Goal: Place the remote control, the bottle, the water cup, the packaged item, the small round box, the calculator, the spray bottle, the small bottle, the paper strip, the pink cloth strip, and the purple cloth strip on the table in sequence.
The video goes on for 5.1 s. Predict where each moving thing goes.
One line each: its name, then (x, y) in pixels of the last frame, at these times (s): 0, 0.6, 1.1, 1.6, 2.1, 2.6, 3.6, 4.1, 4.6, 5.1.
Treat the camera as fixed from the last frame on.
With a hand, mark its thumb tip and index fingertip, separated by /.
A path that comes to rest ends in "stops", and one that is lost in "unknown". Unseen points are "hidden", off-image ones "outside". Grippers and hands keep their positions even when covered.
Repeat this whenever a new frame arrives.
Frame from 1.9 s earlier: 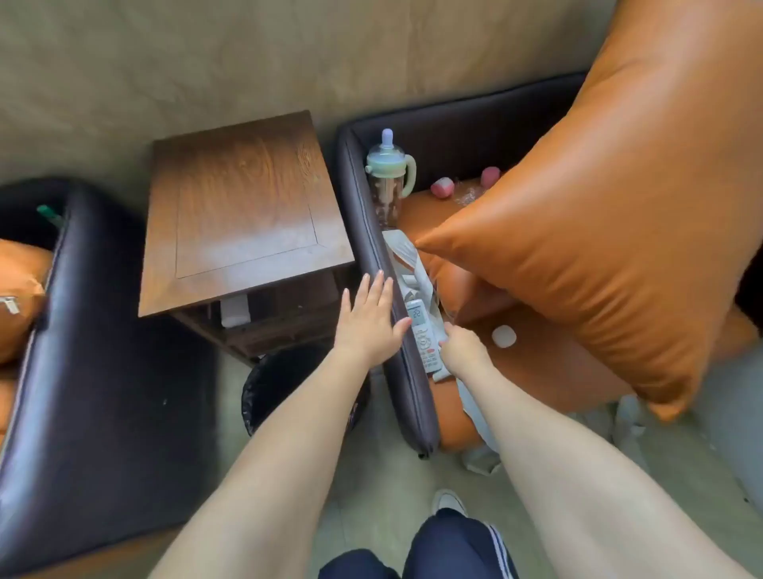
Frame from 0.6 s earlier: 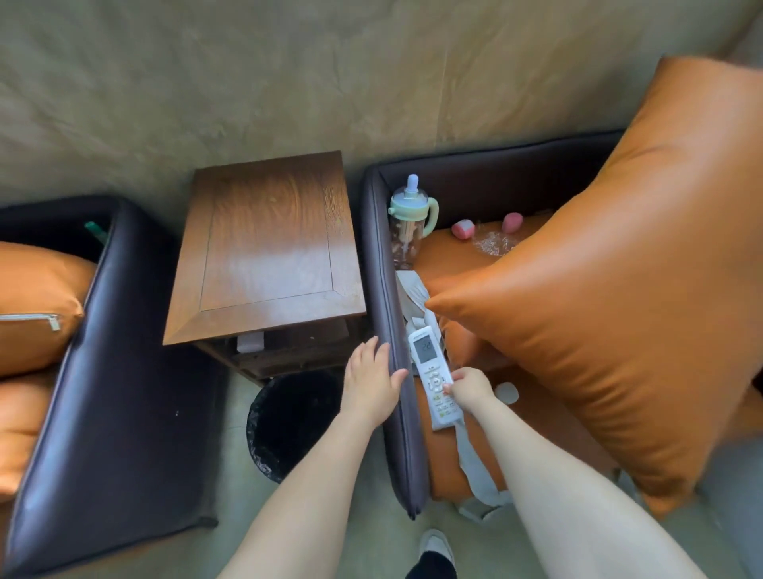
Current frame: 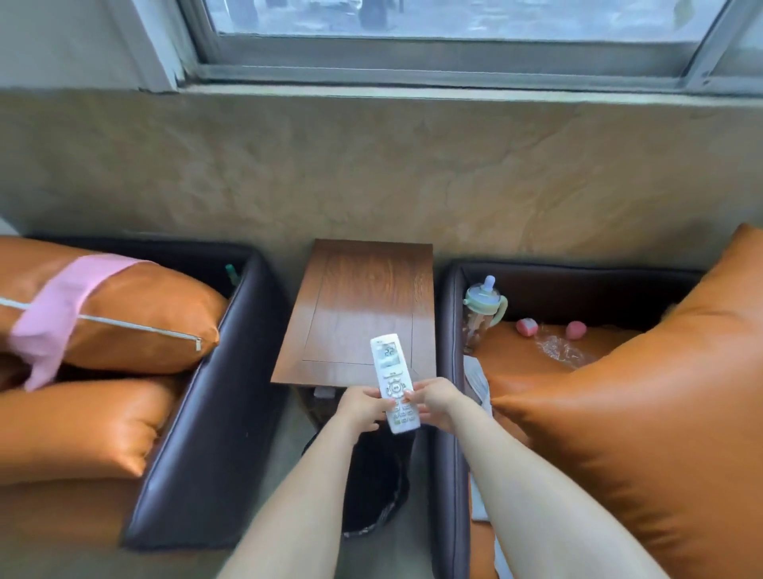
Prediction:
white remote control: (395, 383) (302, 313) (300, 320) (304, 325) (304, 322) (307, 309) stops
green glass bottle: (232, 277) (232, 277) (232, 277) (232, 277) (232, 277) (232, 277) (232, 277) (229, 274) (221, 258) (251, 186)
left hand: (394, 405)/(390, 398) (282, 324)/(291, 318) (283, 323)/(292, 319) (287, 328)/(292, 326) (276, 318)/(286, 314) (236, 272)/(230, 254) (215, 262)/(206, 248) (229, 271)/(229, 264) (214, 247)/(215, 245) (240, 159)/(244, 156)
right hand: (406, 402)/(401, 399) (302, 324)/(303, 324) (303, 327)/(302, 329) (308, 328)/(310, 331) (312, 312)/(316, 314) (250, 267)/(256, 254) (221, 257)/(230, 244) (240, 263)/(251, 251) (249, 256)/(260, 245) (248, 197)/(256, 178)

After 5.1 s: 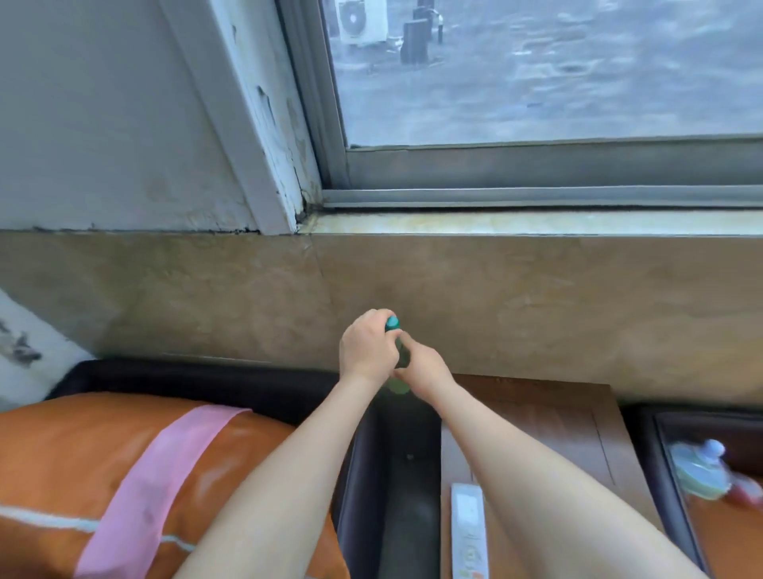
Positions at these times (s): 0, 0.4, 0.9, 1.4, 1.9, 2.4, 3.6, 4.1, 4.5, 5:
green glass bottle: (397, 356) (475, 364) (464, 357) stops
clear water cup with blue lid and green handle: (700, 470) (700, 470) (700, 470) (700, 470) (700, 470) (700, 470) (698, 481) (711, 502) outside outside
left hand: (389, 327)/(390, 316) (472, 336)/(474, 324) (435, 392)/(435, 363) (450, 395)/(446, 352) (459, 411)/(454, 372) (608, 506)/(579, 457) (729, 490)/(700, 447) (714, 498)/(687, 454) outside/(745, 474) outside
right hand: (392, 371)/(395, 333) (473, 367)/(469, 359) (460, 355)/(467, 353) (457, 352)/(471, 343) (485, 392)/(499, 368) (633, 494)/(642, 472) (721, 463)/(710, 434) (749, 500)/(729, 482) outside outside

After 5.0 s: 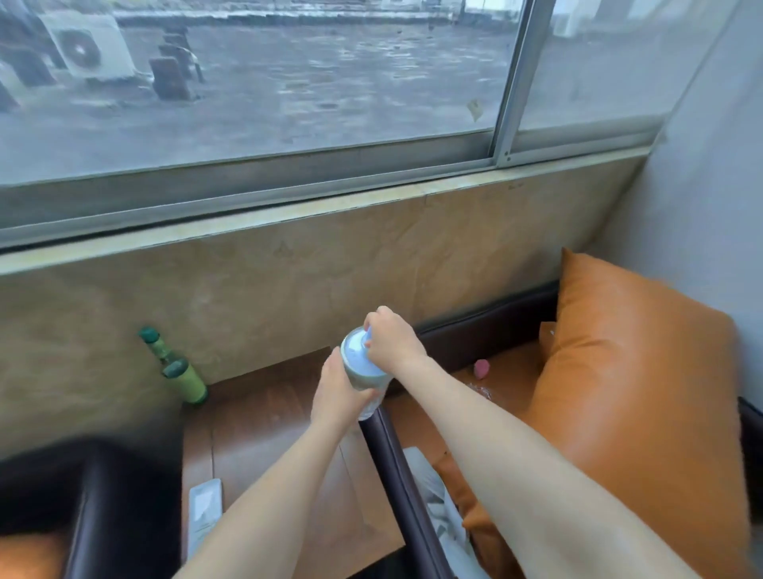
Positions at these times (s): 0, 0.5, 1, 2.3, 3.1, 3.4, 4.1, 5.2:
clear water cup with blue lid and green handle: (367, 368) (319, 355) (309, 360) (314, 335) stops
left hand: (384, 389)/(360, 359) (349, 363)/(304, 341) (327, 364)/(292, 347) (328, 339)/(278, 321) (343, 379)/(327, 349) (389, 398)/(376, 366) (453, 376)/(443, 355) (443, 393)/(437, 386)
right hand: (373, 335)/(369, 327) (304, 318)/(308, 307) (308, 361)/(296, 314) (328, 325)/(326, 294) (346, 370)/(361, 346) (395, 395)/(408, 375) (473, 380)/(481, 370) (490, 398)/(487, 386)

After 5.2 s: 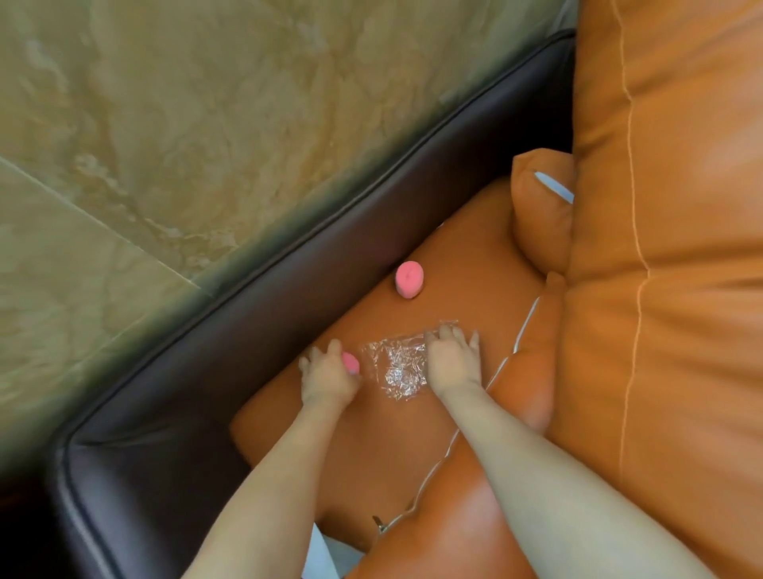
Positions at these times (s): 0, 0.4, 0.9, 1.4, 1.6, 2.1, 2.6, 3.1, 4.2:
small round pink box with label: (348, 364) (375, 352) (363, 366) (337, 382) (342, 376) hidden hidden hidden hidden
clear plastic bag: (408, 362) (408, 362) (418, 351) (400, 372) (400, 313) hidden hidden hidden hidden
left hand: (351, 368)/(337, 350) (378, 351)/(360, 340) (372, 365)/(362, 360) (350, 386)/(338, 375) (354, 388)/(352, 363) unknown
right hand: (438, 349)/(428, 320) (386, 330)/(389, 322) (416, 366)/(409, 318) (415, 355)/(401, 357) (421, 315)/(399, 320) unknown

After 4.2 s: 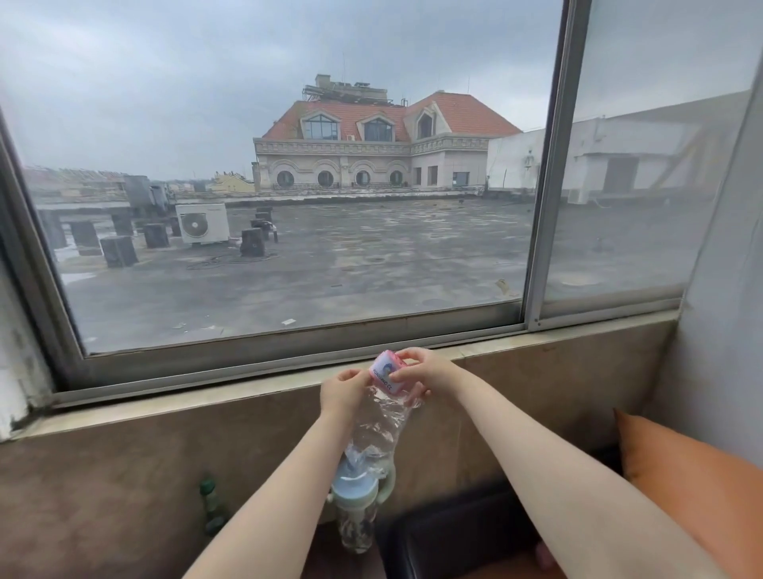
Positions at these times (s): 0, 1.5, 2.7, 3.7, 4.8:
small round pink box with label: (387, 372) (385, 363) (375, 372) (378, 404) (386, 379)
clear plastic bag: (381, 424) (388, 425) (395, 415) (372, 372) (382, 354)
left hand: (376, 377)/(373, 378) (367, 354)/(367, 358) (371, 364)/(370, 355) (348, 332)/(364, 323) (397, 380)/(399, 382)
right hand: (387, 383)/(388, 364) (388, 350)/(387, 364) (386, 371)/(372, 357) (374, 441)/(373, 382) (382, 405)/(380, 385)

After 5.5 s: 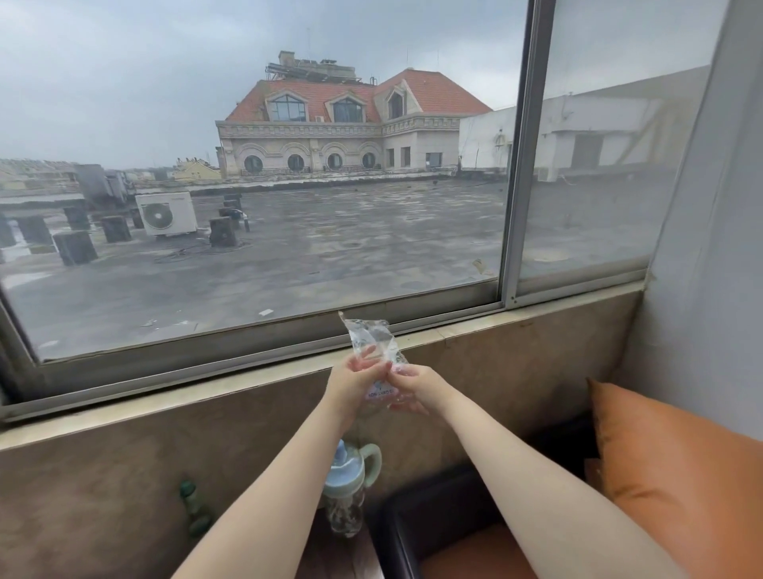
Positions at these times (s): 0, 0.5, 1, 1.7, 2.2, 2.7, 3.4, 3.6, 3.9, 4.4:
small round pink box with label: (380, 384) (401, 392) (469, 453) (493, 524) (485, 557) (496, 502) (425, 433) (381, 420) (337, 399) (309, 393)
clear plastic bag: (373, 352) (400, 366) (473, 436) (497, 505) (488, 539) (497, 481) (437, 407) (393, 394) (354, 384) (324, 375)
small round pink box with label: (527, 516) (527, 516) (527, 516) (527, 516) (518, 521) (514, 474) (439, 347) (401, 341) (353, 349) (318, 357)
left hand: (389, 364)/(379, 346) (421, 390)/(410, 386) (478, 453)/(473, 449) (505, 525)/(497, 516) (495, 559)/(486, 550) (505, 505)/(500, 495) (446, 453)/(433, 426) (398, 439)/(388, 411) (357, 415)/(345, 387) (335, 399)/(323, 364)
right hand: (379, 373)/(374, 377) (413, 397)/(407, 391) (538, 477)/(535, 483) (529, 514)/(538, 509) (515, 520)/(523, 513) (515, 482)/(513, 467) (451, 373)/(434, 338) (413, 362)/(388, 330) (372, 357)/(339, 331) (328, 334)/(326, 336)

